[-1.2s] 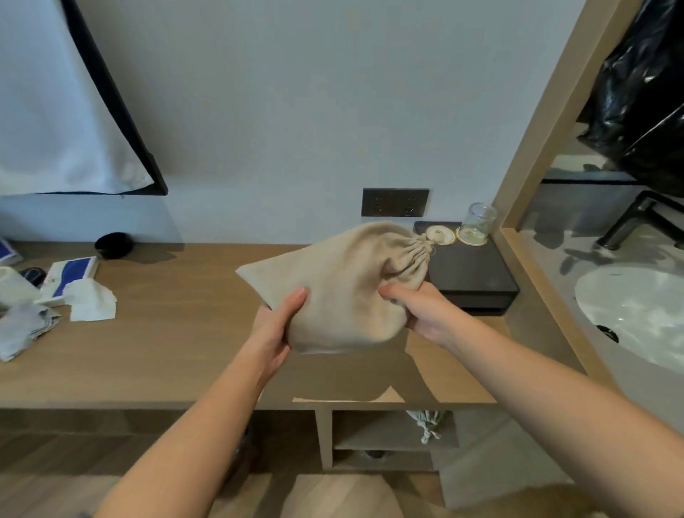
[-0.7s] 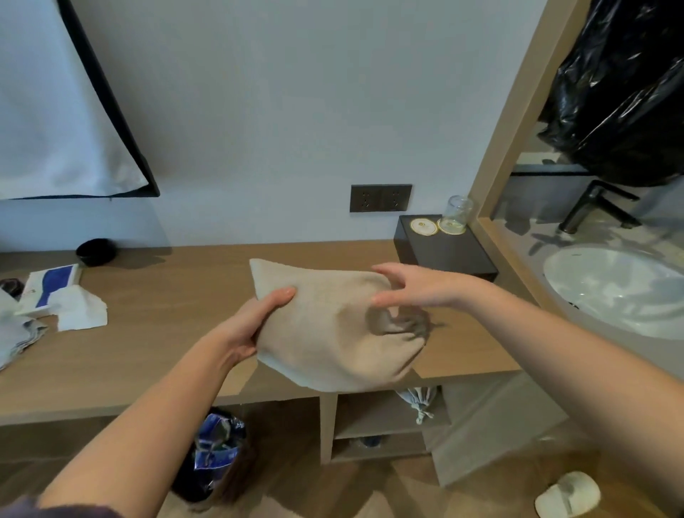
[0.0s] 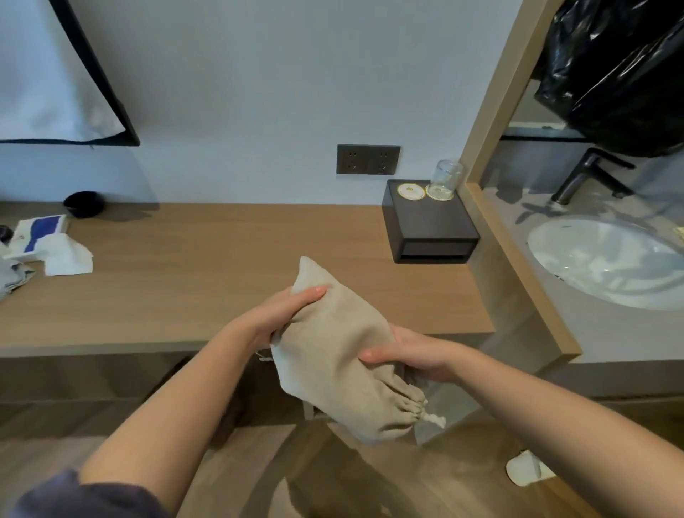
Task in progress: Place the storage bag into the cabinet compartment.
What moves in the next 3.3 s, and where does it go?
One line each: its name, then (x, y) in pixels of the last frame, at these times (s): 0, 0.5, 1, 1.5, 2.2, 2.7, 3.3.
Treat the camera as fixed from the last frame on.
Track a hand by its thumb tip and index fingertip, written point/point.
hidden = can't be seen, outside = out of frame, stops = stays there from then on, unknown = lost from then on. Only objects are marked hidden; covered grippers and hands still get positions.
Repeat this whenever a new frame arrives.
beige drawstring storage bag: (342, 355) (384, 421) (389, 433) (374, 437) (354, 394) (351, 363) (349, 356)
left hand: (330, 286)/(327, 295) (366, 340)/(358, 344) (393, 430)/(380, 419) (376, 427)/(372, 426) (346, 392)/(348, 390) (340, 362)/(322, 348) (358, 371)/(361, 352)
right hand: (357, 357)/(349, 333) (404, 442)/(393, 391) (402, 433)/(399, 418) (379, 432)/(386, 429) (359, 396)/(366, 391) (351, 360)/(367, 358) (390, 373)/(388, 356)

